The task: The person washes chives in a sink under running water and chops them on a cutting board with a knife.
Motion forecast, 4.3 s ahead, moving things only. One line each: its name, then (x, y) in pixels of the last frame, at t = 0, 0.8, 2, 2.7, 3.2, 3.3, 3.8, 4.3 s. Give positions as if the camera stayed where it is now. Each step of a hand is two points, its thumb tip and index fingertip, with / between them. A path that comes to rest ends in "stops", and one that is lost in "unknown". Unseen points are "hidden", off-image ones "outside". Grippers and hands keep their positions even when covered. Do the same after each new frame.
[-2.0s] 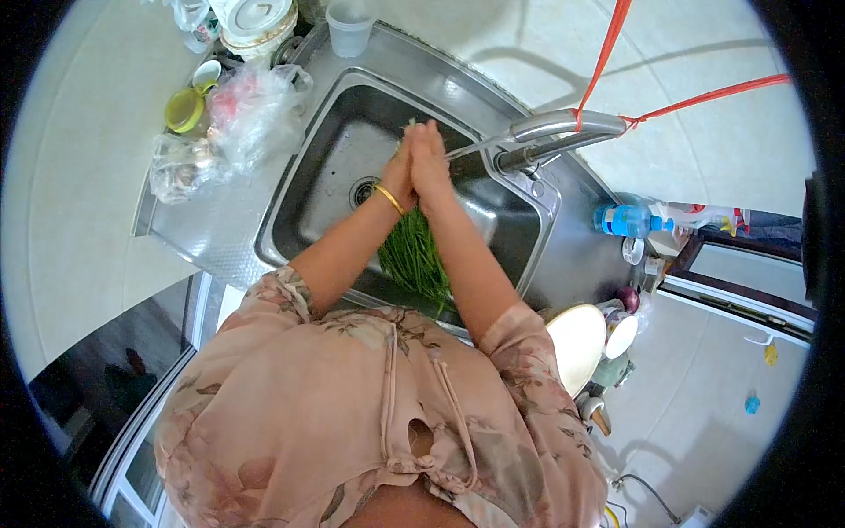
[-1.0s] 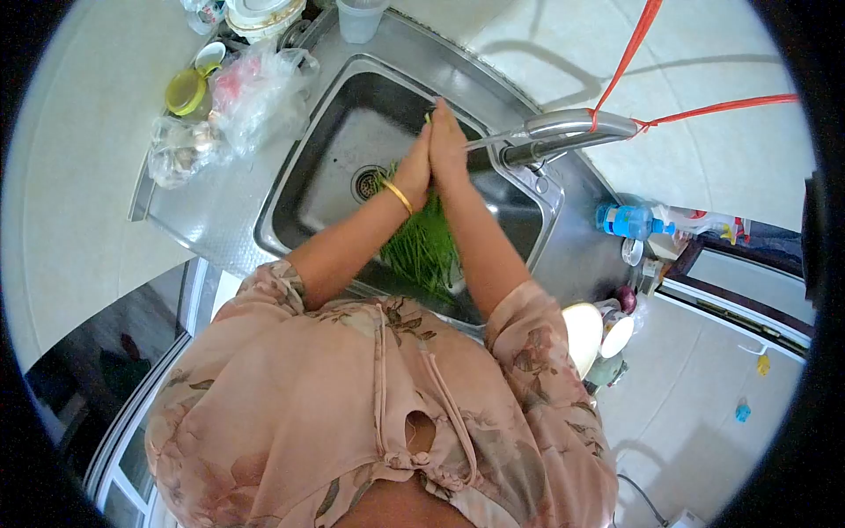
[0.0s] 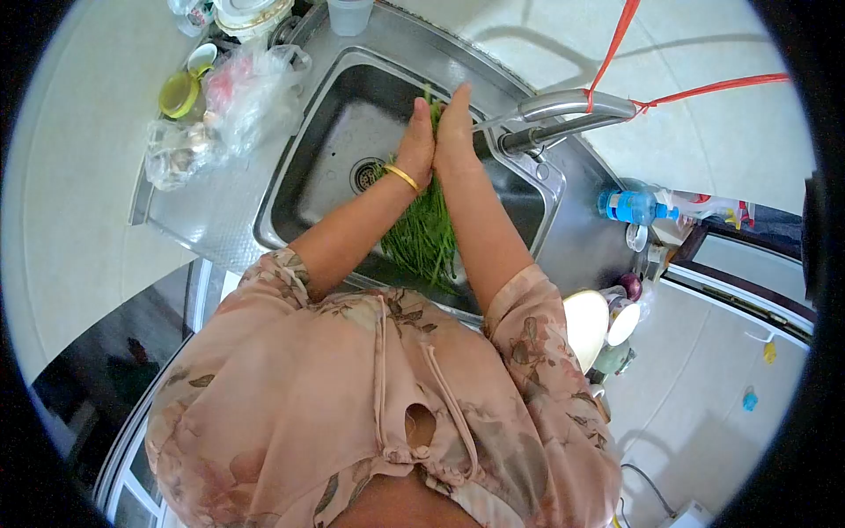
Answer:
bunch of green chives: (430, 187) (443, 137) (422, 192) (423, 196) (427, 196) (426, 182) (416, 175) (412, 173)
left hand: (422, 96)/(449, 113) (427, 83)/(443, 78) (437, 180)/(441, 152) (435, 171)/(441, 149) (448, 177)/(445, 161) (446, 173)/(446, 161) (436, 155)/(441, 146) (428, 155)/(429, 151)
right hand: (467, 83)/(430, 95) (431, 178)/(434, 182) (444, 111)/(430, 116) (433, 118)/(433, 113) (456, 97)/(432, 113) (488, 95)/(447, 94) (449, 135)/(448, 132) (448, 123)/(441, 122)

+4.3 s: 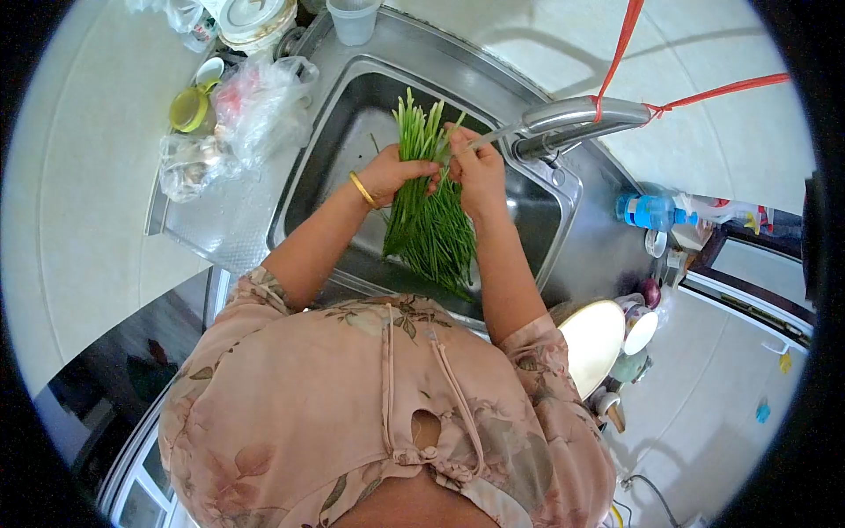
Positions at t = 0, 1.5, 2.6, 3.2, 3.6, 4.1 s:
right hand: (454, 133)/(448, 132) (428, 150)/(433, 157) (435, 144)/(433, 153) (438, 139)/(443, 143) (435, 139)/(436, 144) (470, 120)/(464, 124)

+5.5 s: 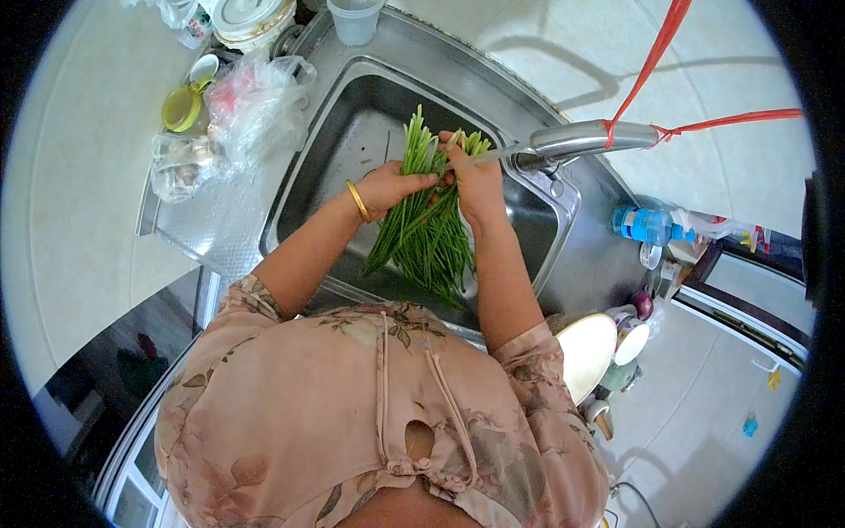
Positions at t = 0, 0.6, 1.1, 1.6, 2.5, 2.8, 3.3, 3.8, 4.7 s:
bunch of green chives: (421, 198) (419, 200) (413, 211) (411, 212) (417, 207) stops
left hand: (435, 179)/(442, 179) (426, 173)/(438, 173) (422, 184)/(438, 187) (418, 172)/(435, 167) (424, 178)/(439, 169) (429, 157)/(442, 149) (426, 179)/(430, 178) (425, 166)/(424, 165) (421, 157)/(427, 165)
right hand: (450, 143)/(443, 136) (467, 142)/(460, 141) (433, 165)/(434, 166) (458, 155)/(459, 152) (426, 164)/(425, 161) (439, 156)/(438, 150) (434, 149)/(442, 148) (439, 146)/(444, 145) (452, 141)/(447, 141)

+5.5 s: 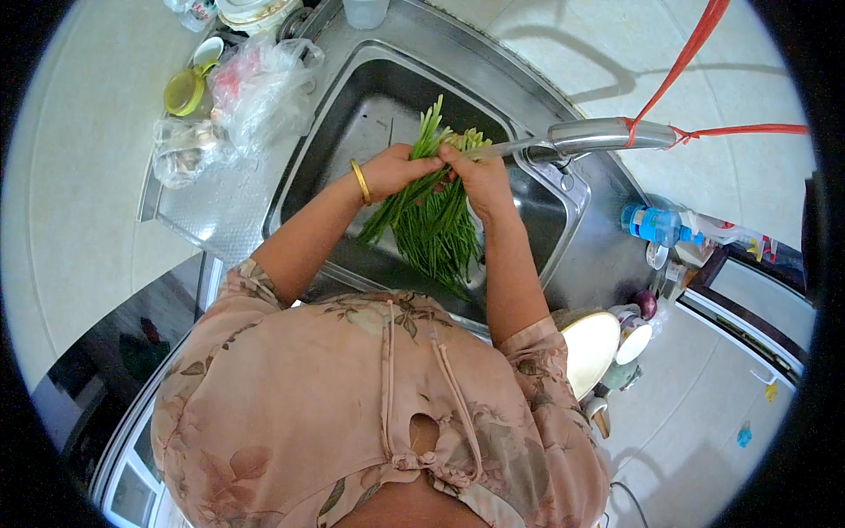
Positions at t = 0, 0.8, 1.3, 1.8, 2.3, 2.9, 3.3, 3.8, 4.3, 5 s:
left hand: (442, 163)/(444, 170) (437, 174)/(446, 168) (438, 175)/(448, 166) (433, 157)/(443, 168) (434, 162)/(442, 168) (436, 180)/(448, 174) (433, 196)/(450, 182) (435, 198)/(451, 180) (441, 180)/(451, 180) (436, 179)/(449, 183)
right hand: (445, 147)/(445, 151) (431, 150)/(432, 153) (446, 147)/(445, 143) (450, 144)/(447, 145) (437, 154)/(437, 156) (447, 149)/(445, 149) (448, 147)/(447, 145) (455, 143)/(453, 143) (460, 139)/(458, 141) (442, 157)/(442, 152)

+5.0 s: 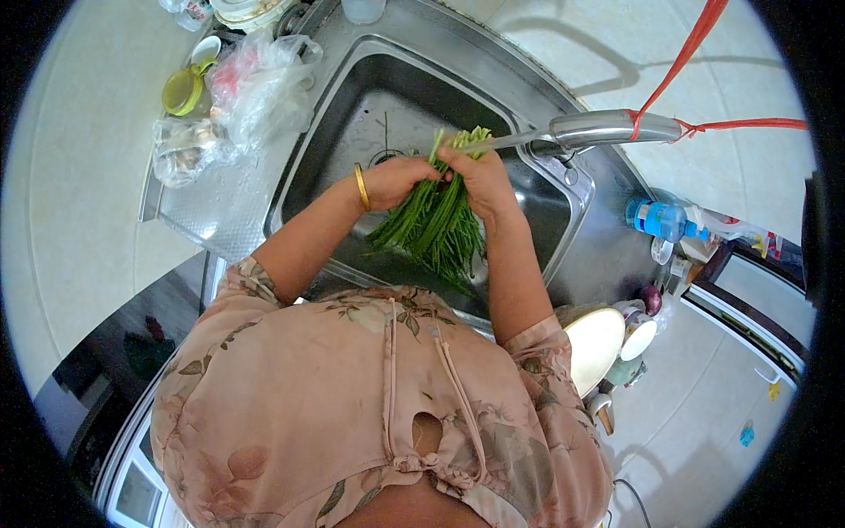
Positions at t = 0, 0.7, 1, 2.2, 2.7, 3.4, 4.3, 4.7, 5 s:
bunch of green chives: (433, 201) (430, 214) (427, 213) (450, 211) (455, 197) (445, 189) (446, 183) (446, 196) (455, 189)
left hand: (437, 174)/(451, 178) (451, 204)/(462, 181) (450, 212)/(458, 197) (494, 163)/(500, 141) (486, 96)/(475, 133) (465, 102)/(464, 121) (419, 77)/(477, 105) (474, 128)/(477, 150) (481, 110)/(507, 133)
right hand: (443, 152)/(443, 147) (442, 144)/(447, 129) (502, 109)/(482, 95) (445, 192)/(474, 150) (433, 199)/(441, 195) (428, 193)/(433, 194) (452, 177)/(468, 162) (439, 169)/(460, 154) (456, 168)/(478, 151)

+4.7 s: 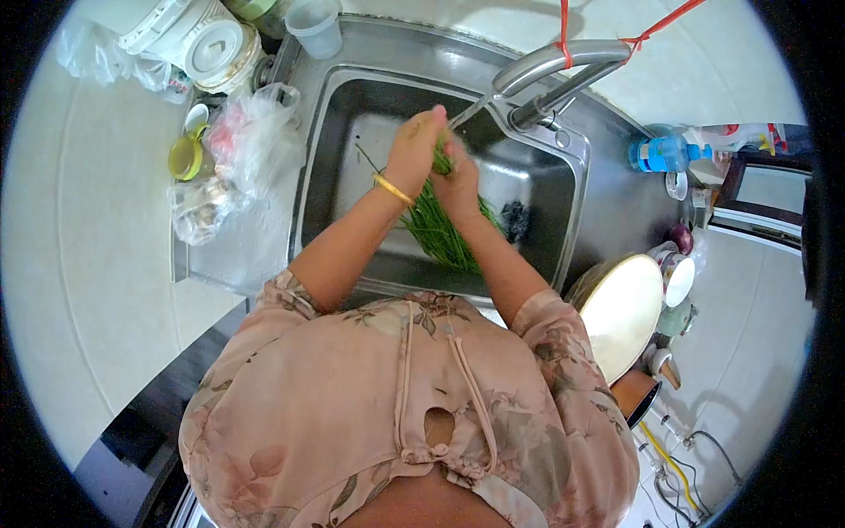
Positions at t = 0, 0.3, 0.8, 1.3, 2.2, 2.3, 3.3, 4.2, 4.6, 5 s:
bunch of green chives: (437, 185) (443, 176) (438, 178) (427, 179) (435, 172) (436, 170) (437, 166) (416, 132) (436, 144) (433, 164)
left hand: (439, 115)/(450, 134) (440, 97)/(469, 110) (436, 107)/(454, 120) (454, 155)/(456, 120) (445, 134)/(440, 121) (445, 136)/(439, 120) (426, 109)/(426, 114) (369, 62)/(370, 80) (431, 87)/(422, 86) (412, 115)/(432, 98)
right hand: (427, 165)/(441, 145) (441, 159)/(456, 137) (454, 156)/(463, 143) (414, 167)/(417, 140) (453, 126)/(456, 118) (450, 125)/(451, 122) (512, 162)/(524, 145) (455, 179)/(450, 175) (442, 157)/(459, 131) (444, 148)/(428, 153)

